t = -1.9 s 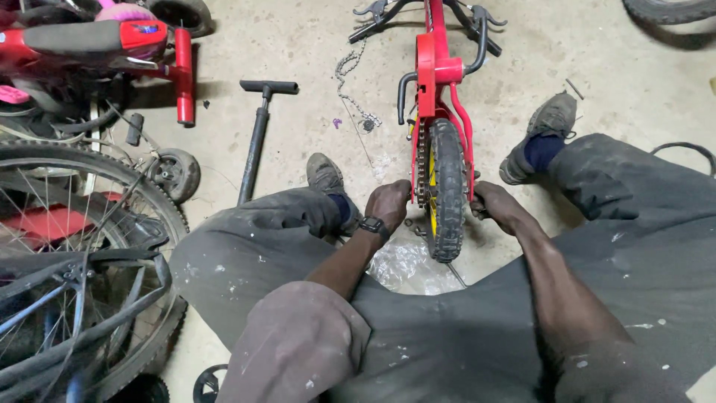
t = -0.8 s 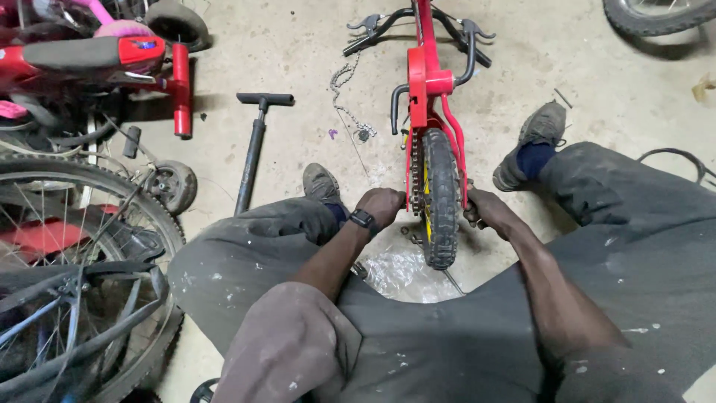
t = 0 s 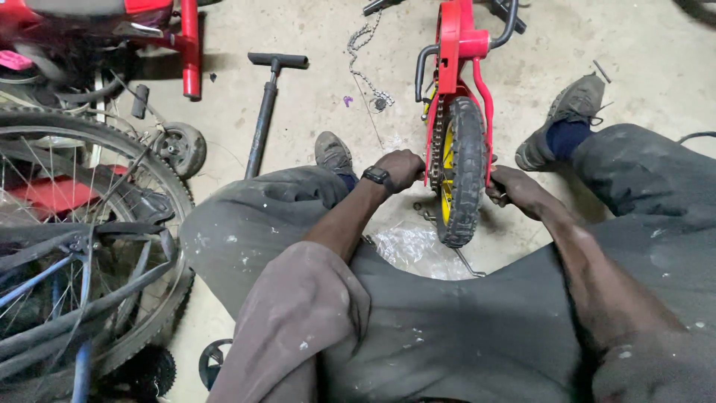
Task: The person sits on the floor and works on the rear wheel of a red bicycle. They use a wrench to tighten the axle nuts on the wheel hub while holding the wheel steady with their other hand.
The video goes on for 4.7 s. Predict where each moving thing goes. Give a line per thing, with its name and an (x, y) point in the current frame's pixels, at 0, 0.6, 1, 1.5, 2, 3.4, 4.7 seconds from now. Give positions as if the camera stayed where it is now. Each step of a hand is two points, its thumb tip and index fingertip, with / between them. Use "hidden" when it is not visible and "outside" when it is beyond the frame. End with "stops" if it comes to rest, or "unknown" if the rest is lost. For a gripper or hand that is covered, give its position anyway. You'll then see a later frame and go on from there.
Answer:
small red bicycle with yellow rim: (461, 76) (459, 76) (458, 74) (456, 70) (459, 73) (458, 62) (446, 67)
left hand: (420, 174)/(415, 176) (420, 177)/(414, 178) (416, 175)/(414, 177) (414, 170)/(412, 173) (412, 172)/(414, 176) (412, 176)/(412, 171) (406, 187)/(408, 181)
right hand: (485, 167)/(486, 183) (485, 167)/(485, 184) (485, 166)/(493, 180) (486, 161)/(488, 177) (490, 161)/(491, 183) (490, 243)/(494, 239) unknown

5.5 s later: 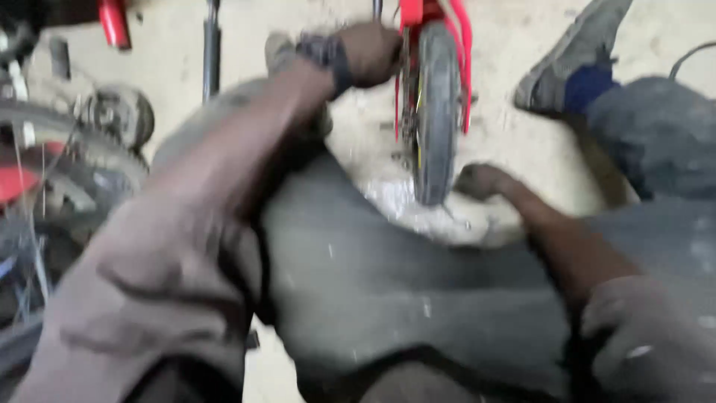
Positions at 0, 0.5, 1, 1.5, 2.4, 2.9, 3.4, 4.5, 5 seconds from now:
silver offset ring wrench: hidden hidden (554, 184) (520, 192) (519, 211) (516, 206) (516, 200) (496, 177) (507, 184)
small red bicycle with yellow rim: (431, 34) outside outside outside outside outside outside outside outside
left hand: (391, 57)/(382, 58) (391, 104)/(384, 110) (396, 139)/(390, 142) (408, 133)/(398, 131) (397, 131)/(397, 135) (400, 130)/(400, 132) (398, 133)/(397, 137) (404, 136)/(401, 142) (406, 139)/(401, 146)
right hand: (464, 171)/(467, 175) (455, 176)/(455, 189) (531, 145)/(526, 133) (511, 138)/(495, 135) (504, 132)/(493, 150) (506, 127)/(494, 142) (504, 133)/(492, 144) (499, 135)/(487, 146) (497, 129)/(491, 148)

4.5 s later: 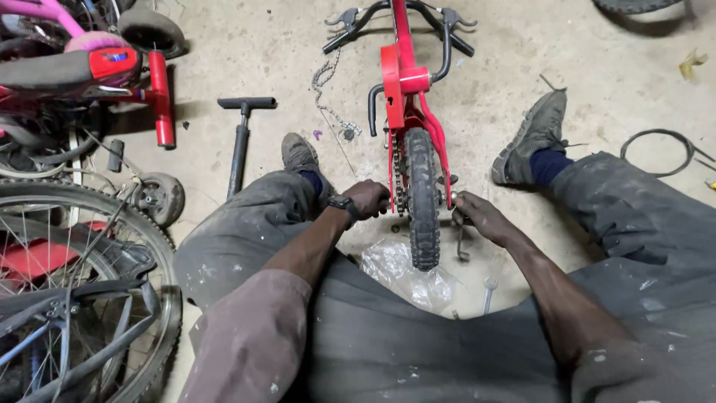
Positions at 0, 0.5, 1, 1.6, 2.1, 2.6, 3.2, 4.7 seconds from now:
silver offset ring wrench: (460, 229) (469, 234) (483, 248) (470, 236) (483, 251) (486, 256) (486, 256) (465, 240)
left hand: (387, 205)/(385, 211) (389, 208)/(386, 214) (386, 201)/(387, 205) (386, 209)/(385, 208) (385, 206)/(385, 210) (392, 156)/(391, 159) (397, 153)/(399, 150) (391, 211)/(387, 213)

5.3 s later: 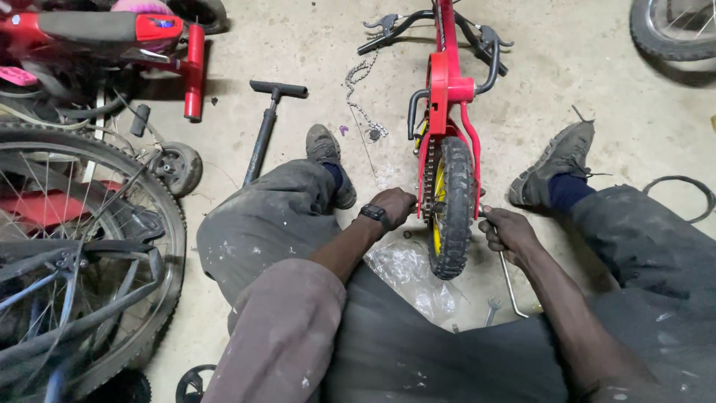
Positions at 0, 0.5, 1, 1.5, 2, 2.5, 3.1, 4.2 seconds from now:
silver offset ring wrench: (503, 263) (490, 240) (373, 225) (366, 231) (379, 232) (385, 248) (391, 248) (393, 252)
left hand: (412, 211)/(409, 212) (421, 180)/(416, 181) (373, 183)/(388, 192) (382, 205)/(390, 222) (388, 208)/(397, 212) (393, 224)/(398, 212) (408, 200)/(416, 217) (405, 203)/(411, 212)
right hand: (487, 209)/(484, 215) (506, 178)/(499, 163) (497, 147)/(496, 141) (457, 124)/(456, 134) (450, 127)/(456, 143) (451, 129)/(458, 146) (452, 126)/(458, 141) (463, 127)/(461, 140)

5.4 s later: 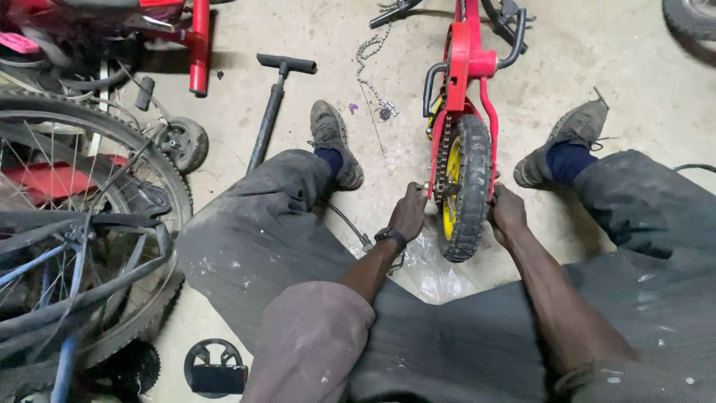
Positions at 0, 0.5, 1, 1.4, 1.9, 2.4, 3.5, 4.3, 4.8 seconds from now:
right hand: (493, 181)/(490, 192) (498, 183)/(488, 194) (499, 182)/(489, 195) (499, 181)/(489, 192) (498, 178)/(487, 190) (500, 179)/(490, 191) (500, 183)/(492, 198) (502, 136)/(507, 126) (479, 142)/(484, 120)

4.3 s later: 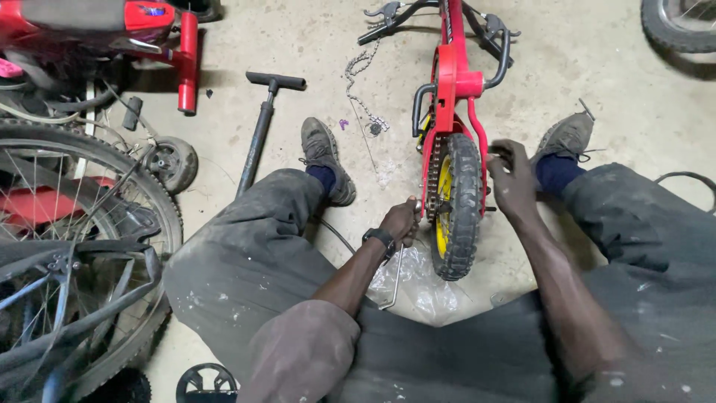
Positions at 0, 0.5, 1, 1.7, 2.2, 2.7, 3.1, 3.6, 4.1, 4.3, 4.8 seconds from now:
right hand: (493, 158)/(498, 147) (470, 162)/(474, 140) (472, 165)/(473, 142) (495, 195)/(500, 203) (493, 202)/(491, 219) (493, 201)/(489, 219) (496, 199)/(492, 219) (492, 201)/(489, 221) (496, 202)/(494, 219) (493, 201)/(491, 219) (494, 199)/(487, 218)

